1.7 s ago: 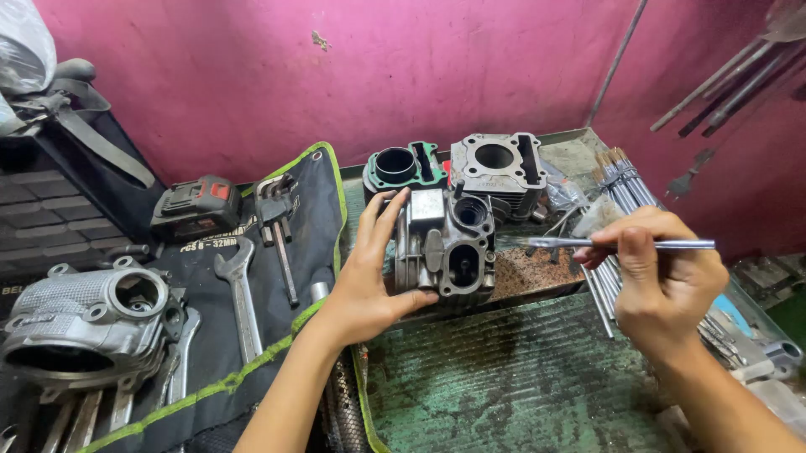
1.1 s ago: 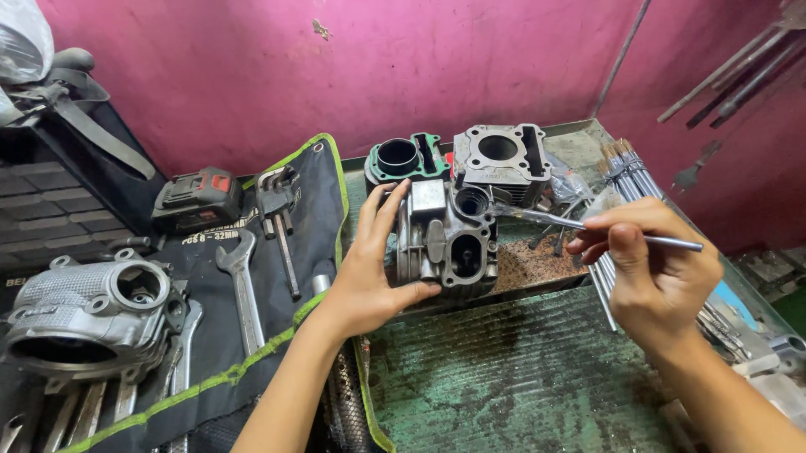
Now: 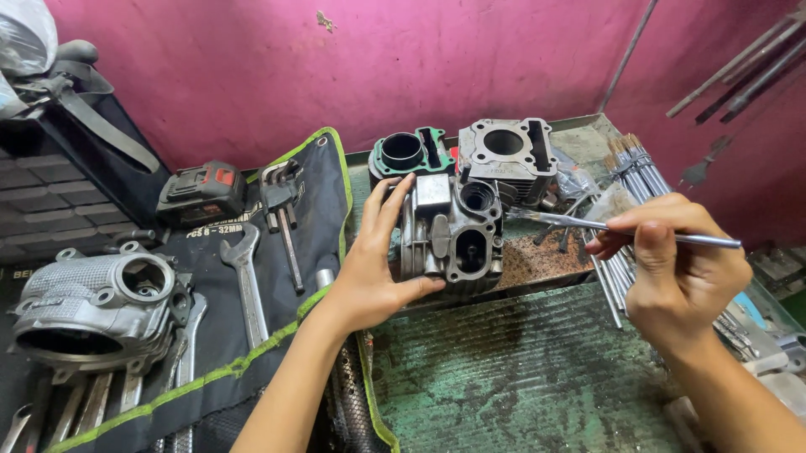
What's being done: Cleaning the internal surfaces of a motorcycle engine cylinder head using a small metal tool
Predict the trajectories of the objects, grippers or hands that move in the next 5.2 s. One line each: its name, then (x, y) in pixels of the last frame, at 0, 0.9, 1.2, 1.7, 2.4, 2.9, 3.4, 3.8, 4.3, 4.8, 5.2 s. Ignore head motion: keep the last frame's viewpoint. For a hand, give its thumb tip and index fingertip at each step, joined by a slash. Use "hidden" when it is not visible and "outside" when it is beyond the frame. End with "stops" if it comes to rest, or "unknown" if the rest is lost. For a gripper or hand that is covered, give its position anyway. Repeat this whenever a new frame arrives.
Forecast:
thin silver-handled brush: (620, 229) (619, 226) (618, 233) (615, 236) (617, 253) (612, 252) (612, 257) (605, 255) (617, 260) (597, 229) (596, 226)
right hand: (649, 219)/(621, 226) (652, 223)/(622, 225) (648, 220)/(618, 231) (642, 231)/(611, 235) (640, 234)/(613, 248) (639, 236)/(607, 250) (635, 244)/(607, 254) (627, 244)/(596, 255) (641, 246)/(607, 258) (622, 233)/(594, 224) (617, 229)/(593, 223)

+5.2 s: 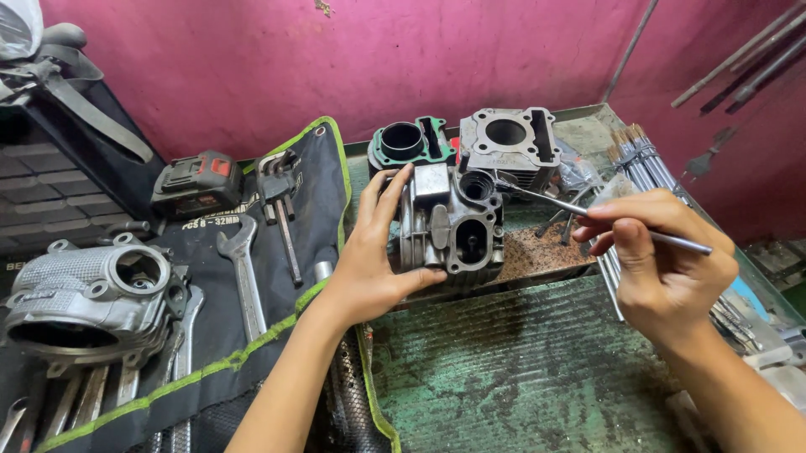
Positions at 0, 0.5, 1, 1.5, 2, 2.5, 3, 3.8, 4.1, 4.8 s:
thin silver-handled brush: (602, 218) (599, 220) (596, 223) (597, 219) (596, 222) (595, 223) (618, 244) (611, 242) (616, 245) (593, 254)
right hand: (624, 221)/(598, 215) (621, 221)/(594, 220) (616, 226)/(591, 221) (620, 220)/(594, 218) (615, 220)/(592, 221) (614, 223)/(591, 221) (650, 237)/(614, 242) (638, 236)/(613, 240) (644, 238)/(613, 245) (622, 258)/(593, 254)

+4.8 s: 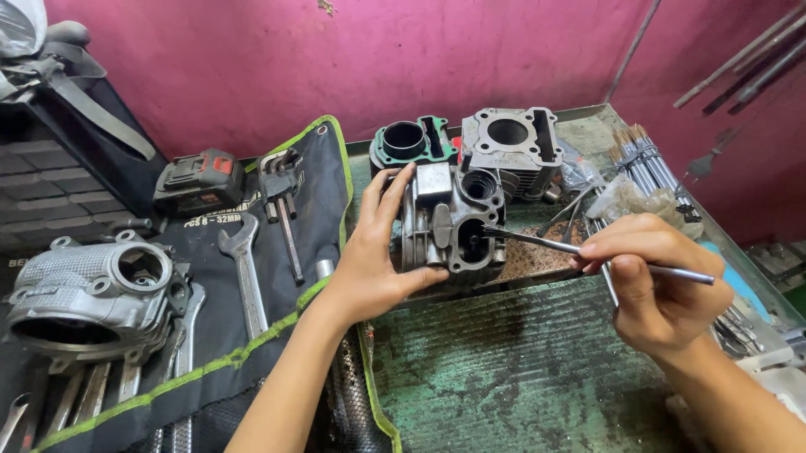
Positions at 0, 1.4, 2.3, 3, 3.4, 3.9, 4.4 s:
thin silver-handled brush: (596, 254) (603, 254) (607, 253) (612, 247) (611, 247) (611, 252) (624, 251)
left hand: (446, 277)/(413, 167) (446, 277)/(413, 167) (452, 280)/(412, 167) (452, 246)/(477, 238) (461, 259)/(478, 231) (487, 276)/(475, 229) (485, 275)/(475, 227)
right hand: (624, 258)/(595, 254) (624, 251)/(600, 251) (627, 248)/(606, 255) (627, 238)/(601, 245) (629, 239)/(603, 245) (635, 245)/(604, 255) (647, 243)/(616, 255)

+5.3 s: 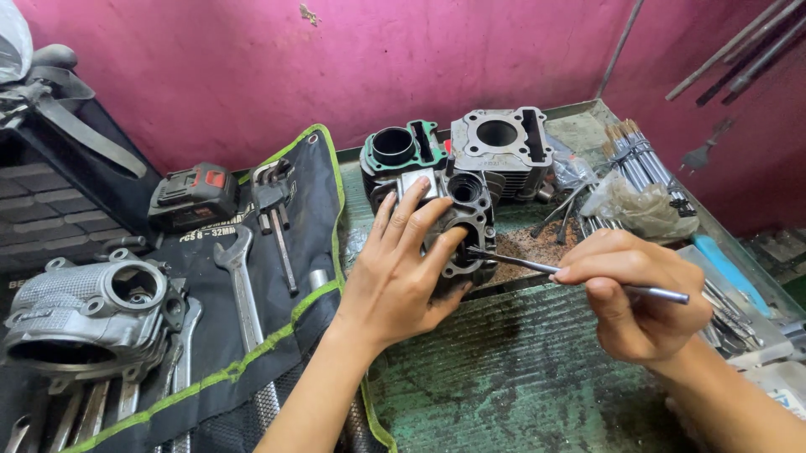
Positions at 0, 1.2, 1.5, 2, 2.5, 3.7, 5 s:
thin silver-handled brush: (576, 274) (547, 279) (537, 290) (542, 283) (533, 284) (532, 284) (547, 282)
right hand: (600, 283)/(569, 274) (550, 288)/(533, 277) (524, 305)/(519, 285) (540, 298)/(528, 282) (525, 300)/(516, 280) (522, 295)/(514, 279) (547, 289)/(532, 278)

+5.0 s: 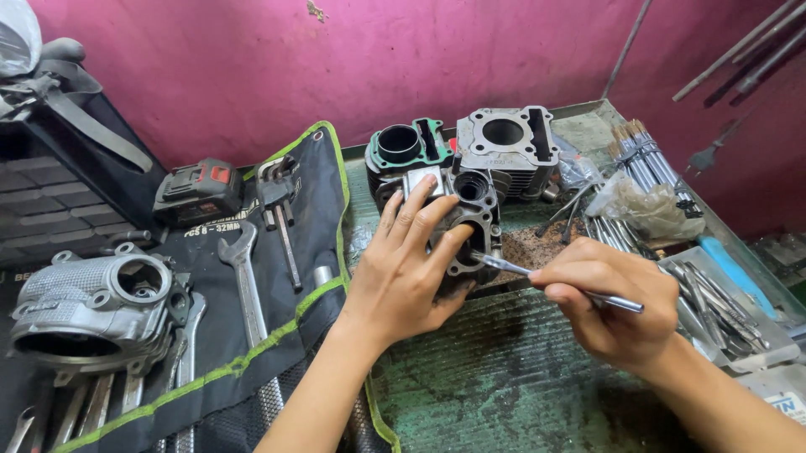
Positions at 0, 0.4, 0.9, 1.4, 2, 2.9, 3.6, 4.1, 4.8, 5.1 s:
thin silver-handled brush: (554, 281) (554, 282) (545, 278) (613, 245) (597, 251) (605, 255) (594, 250) (592, 255) (614, 246) (597, 249)
left hand: (470, 281)/(469, 228) (471, 280)/(469, 229) (469, 281)/(468, 229) (472, 283)/(471, 226) (472, 278)/(474, 256) (474, 281)/(474, 235) (473, 282)/(474, 234) (473, 281)/(466, 215) (442, 261)/(402, 167) (445, 269)/(417, 175)
right hand: (554, 288)/(539, 276) (556, 288)/(539, 278) (541, 288)/(528, 271) (642, 241)/(609, 242) (617, 249)/(587, 249) (628, 255)/(596, 254) (615, 253)/(581, 251) (612, 257)/(580, 255) (646, 248)/(608, 245) (625, 255)/(586, 248)

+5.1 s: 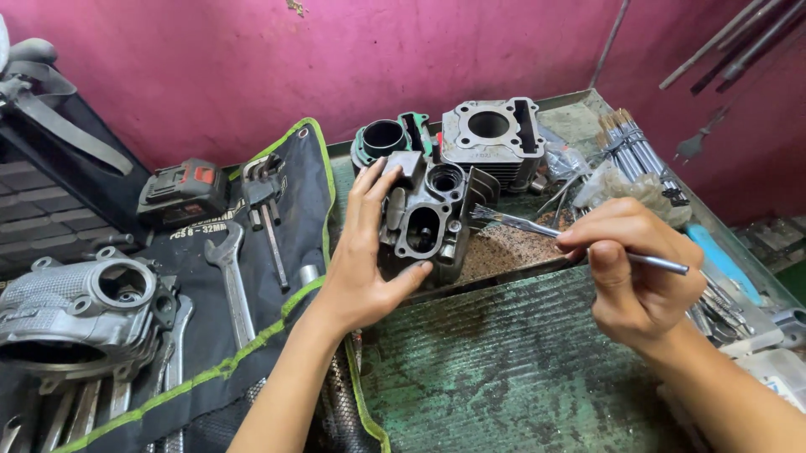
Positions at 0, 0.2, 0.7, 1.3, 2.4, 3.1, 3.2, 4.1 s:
thin silver-handled brush: (578, 240) (563, 250) (569, 251) (560, 259) (546, 281) (548, 275) (555, 277) (535, 277)
left hand: (430, 264)/(399, 170) (435, 266)/(400, 171) (438, 267)/(400, 174) (442, 258)/(398, 167) (440, 267)/(398, 169) (440, 267)/(396, 169) (440, 266)/(398, 168) (421, 286)/(388, 164)
right hand: (605, 246)/(569, 239) (589, 255)/(556, 244) (597, 256)/(563, 248) (584, 264)/(552, 255) (539, 277)/(521, 279) (553, 278)/(536, 268) (555, 273)/(539, 274) (530, 278)/(520, 271)

